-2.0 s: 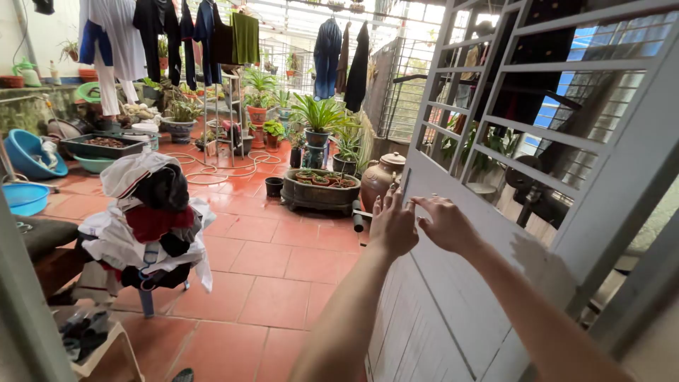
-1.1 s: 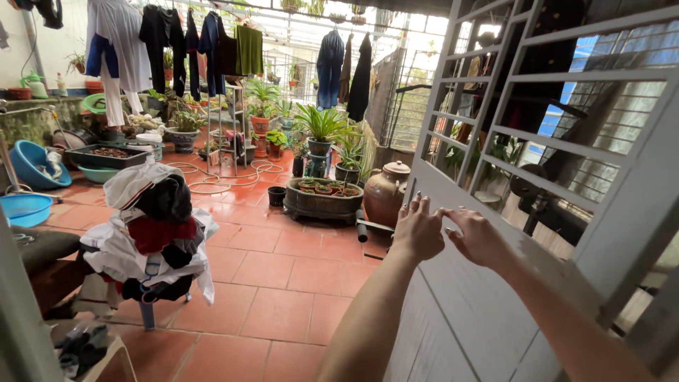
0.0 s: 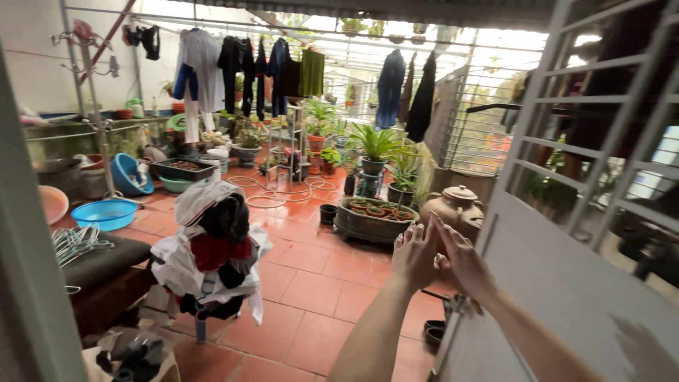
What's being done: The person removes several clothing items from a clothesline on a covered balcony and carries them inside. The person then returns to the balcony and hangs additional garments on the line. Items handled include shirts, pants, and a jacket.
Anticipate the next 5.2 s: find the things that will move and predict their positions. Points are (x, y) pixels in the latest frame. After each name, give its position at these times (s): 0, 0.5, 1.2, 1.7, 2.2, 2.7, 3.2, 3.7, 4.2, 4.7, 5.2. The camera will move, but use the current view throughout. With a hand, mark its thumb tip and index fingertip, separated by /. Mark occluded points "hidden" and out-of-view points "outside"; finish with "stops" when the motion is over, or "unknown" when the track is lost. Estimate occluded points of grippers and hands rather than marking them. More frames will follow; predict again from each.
left hand: (438, 261)/(432, 221) (376, 210)/(369, 179) (333, 183)/(323, 154) (323, 187)/(317, 158) (339, 175)/(334, 152) (361, 155)/(358, 137) (360, 144)/(360, 130) (348, 133)/(350, 119) (351, 126)/(349, 112) (366, 115)/(368, 105) (402, 99)/(406, 94)
right hand: (437, 258)/(432, 215) (377, 209)/(371, 177) (329, 177)/(322, 148) (324, 178)/(318, 151) (339, 169)/(334, 145) (362, 155)/(358, 132) (365, 147)/(362, 126) (356, 135)/(351, 119) (353, 122)/(350, 112) (367, 110)/(367, 104) (404, 96)/(405, 88)

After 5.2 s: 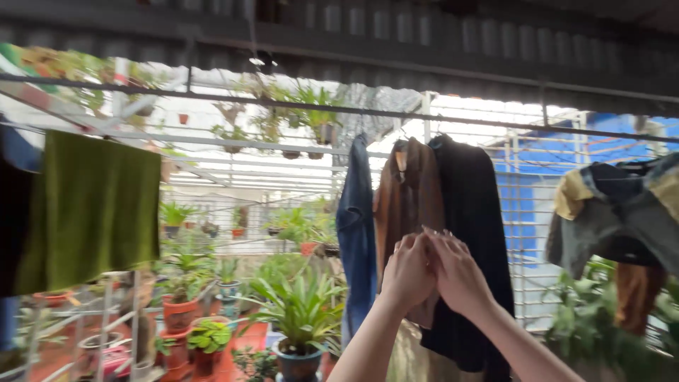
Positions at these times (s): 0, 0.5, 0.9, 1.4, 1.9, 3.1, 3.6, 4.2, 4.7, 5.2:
black shirt on a hanger: (474, 249) (474, 249) (474, 249) (474, 249) (471, 205) (574, 199) (612, 195) (606, 192) (619, 198) (632, 209)
left hand: (425, 264)/(429, 246) (488, 209)/(481, 183) (488, 173)/(477, 162) (473, 150)/(463, 144) (460, 153)/(462, 150) (556, 156)/(558, 145) (589, 158)/(587, 151) (588, 147)/(582, 139) (605, 146)/(600, 138) (611, 156)/(598, 147)
right hand: (431, 255)/(423, 229) (489, 196)/(492, 180) (490, 162)/(498, 142) (470, 140)/(483, 111) (467, 140)/(478, 141) (598, 126)/(613, 140) (637, 123)/(657, 134) (623, 119)/(637, 116) (632, 132)/(644, 144) (626, 141)/(635, 126)

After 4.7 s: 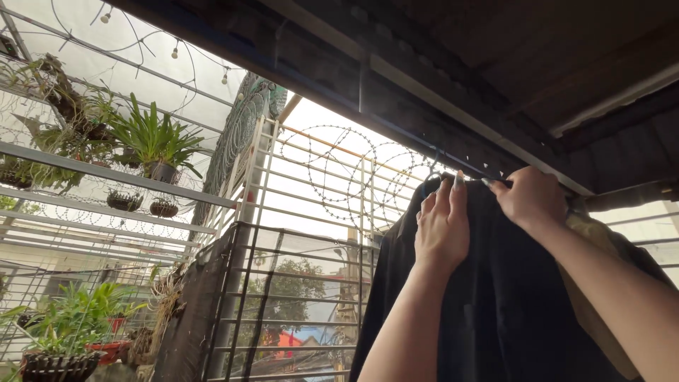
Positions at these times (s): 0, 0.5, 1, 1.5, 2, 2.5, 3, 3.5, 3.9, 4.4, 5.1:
black shirt on a hanger: (488, 297) (533, 330) (453, 321) stops
orange and grey striped shirt on a hanger: hidden hidden hidden hidden hidden hidden outside outside outside (265, 312) (389, 285)
left hand: (457, 182)/(449, 178) (468, 208)/(449, 197) (405, 229)/(387, 181) (318, 169)/(315, 156) (160, 32)/outside outside outside outside (64, 64)/(136, 61) (269, 119)/(289, 113) (392, 165)/(389, 156)
right hand: (491, 183)/(508, 205) (485, 194)/(494, 170) (400, 218)/(404, 200) (322, 160)/(333, 155) (165, 46)/(158, 60) outside (32, 82)/(88, 93) (132, 66)/(170, 85) (245, 90)/(264, 128) (370, 144)/(389, 152) (436, 146)/(452, 168)

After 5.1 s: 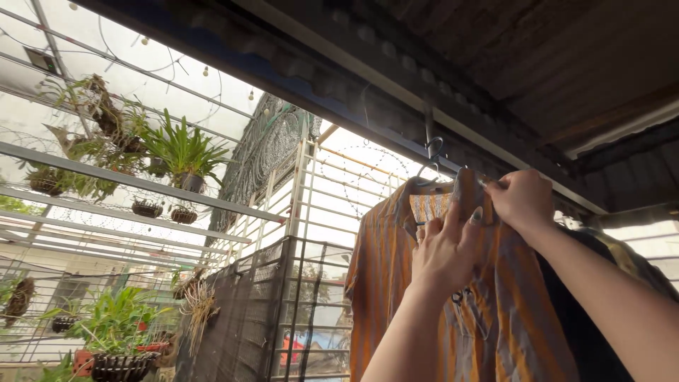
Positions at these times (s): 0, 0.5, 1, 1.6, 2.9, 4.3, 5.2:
orange and grey striped shirt on a hanger: (467, 297) (451, 295) (468, 315) (443, 257) stops
blue denim shirt on a hanger: hidden hidden hidden hidden outside (319, 276) (392, 284)
left hand: (476, 213)/(458, 197) (457, 215)/(434, 210) (430, 231)/(415, 204) (286, 177)/(281, 143) (47, 113)/(55, 128) (375, 207)/(348, 178) (422, 221)/(397, 199)
right hand: (483, 182)/(496, 201) (468, 191)/(470, 193) (466, 190)/(474, 168) (290, 129)/(310, 135) (87, 102)/(115, 118) (366, 169)/(370, 177) (421, 190)/(425, 198)

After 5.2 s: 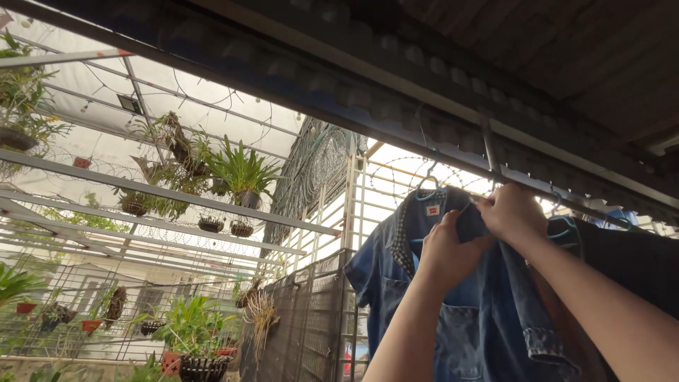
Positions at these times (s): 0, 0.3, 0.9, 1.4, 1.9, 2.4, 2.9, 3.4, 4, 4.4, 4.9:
blue denim shirt on a hanger: (462, 302) (468, 304) (471, 327) (73, 28) stops
left hand: (488, 238)/(458, 215) (488, 238)/(465, 218) (426, 241)/(420, 225) (292, 262)/(290, 257) (170, 277)/(174, 261) (13, 260)/(30, 235) outside unknown
right hand: (483, 206)/(488, 213) (485, 199)/(494, 203) (430, 215)/(435, 190) (304, 255)/(314, 234) (187, 268)/(207, 237) (35, 244)/(79, 208) outside outside outside outside outside

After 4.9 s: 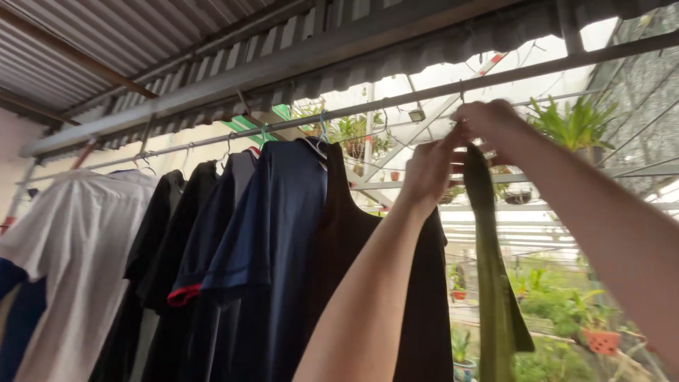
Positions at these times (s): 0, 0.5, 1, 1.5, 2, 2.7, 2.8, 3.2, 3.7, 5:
green towel on a wire hanger: (493, 265) (490, 276) (483, 241) (593, 314) outside hidden hidden hidden hidden hidden
left hand: (474, 118)/(472, 140) (501, 136)/(508, 155) (485, 139)/(496, 166) (605, 168)/(579, 158) outside unknown
right hand: (457, 109)/(459, 126) (524, 144)/(531, 149) (555, 90)/(573, 105) outside outside unknown

